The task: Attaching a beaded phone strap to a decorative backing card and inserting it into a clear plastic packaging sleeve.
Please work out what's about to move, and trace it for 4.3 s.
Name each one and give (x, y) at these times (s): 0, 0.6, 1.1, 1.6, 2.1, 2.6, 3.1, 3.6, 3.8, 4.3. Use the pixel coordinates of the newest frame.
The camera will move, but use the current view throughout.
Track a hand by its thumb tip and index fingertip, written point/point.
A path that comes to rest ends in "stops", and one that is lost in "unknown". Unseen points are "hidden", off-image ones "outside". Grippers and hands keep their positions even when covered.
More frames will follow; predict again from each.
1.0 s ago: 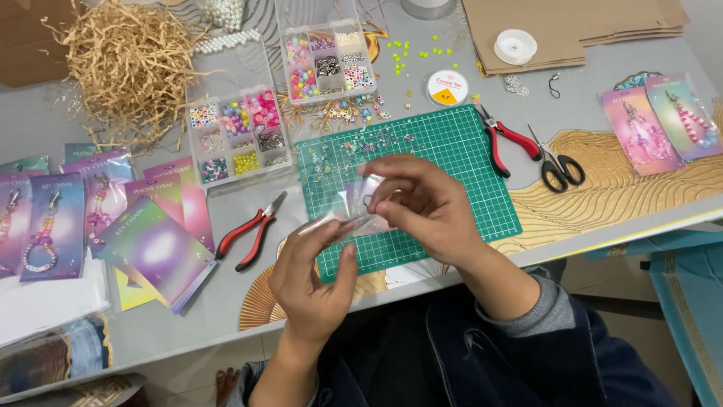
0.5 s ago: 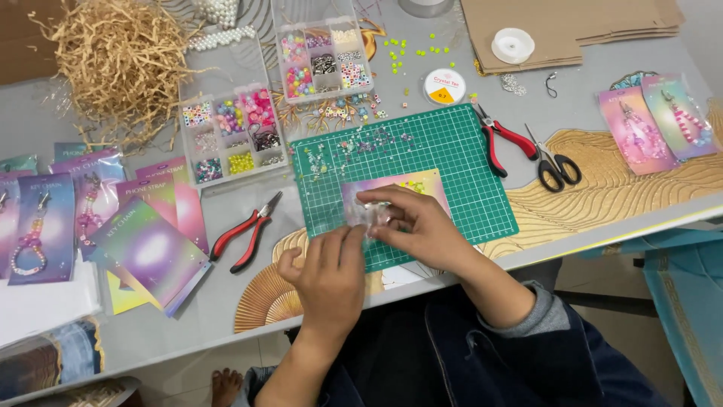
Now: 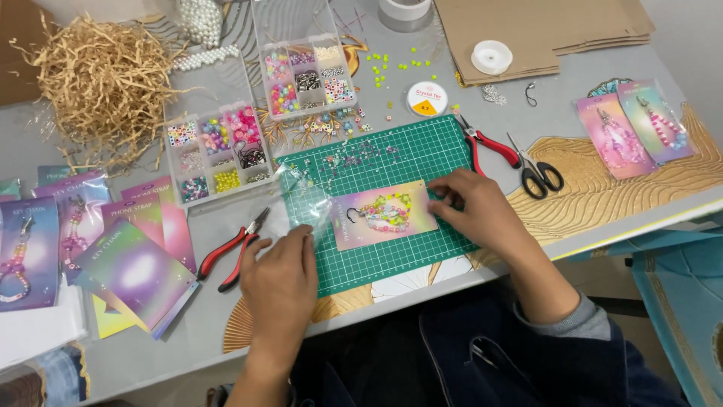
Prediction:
clear plastic sleeve: (303, 203) (281, 180) (300, 185) (315, 188) (323, 185) (325, 185) (337, 176) (347, 167) (350, 165) (358, 165)
pastel backing card with yellow and pink beaded strap: (384, 214) (399, 221) (417, 221) (423, 219) (428, 217) (438, 228) (459, 233) (465, 252) (457, 248) (444, 241)
left hand: (304, 239)/(309, 230) (258, 188)/(257, 185) (222, 72)/(222, 77) (370, 200)/(366, 204) (358, 201)/(364, 194) (358, 191)/(363, 194) (366, 123)/(377, 119) (390, 200)/(396, 196) stops
right hand: (432, 206)/(428, 188) (431, 196)/(419, 185) (416, 191)/(381, 187) (432, 265)/(448, 245) (451, 250)/(467, 228) (477, 250)/(482, 221) (490, 252)/(489, 228) (506, 273)/(503, 248) (497, 269)/(492, 244) (487, 261)/(481, 235)

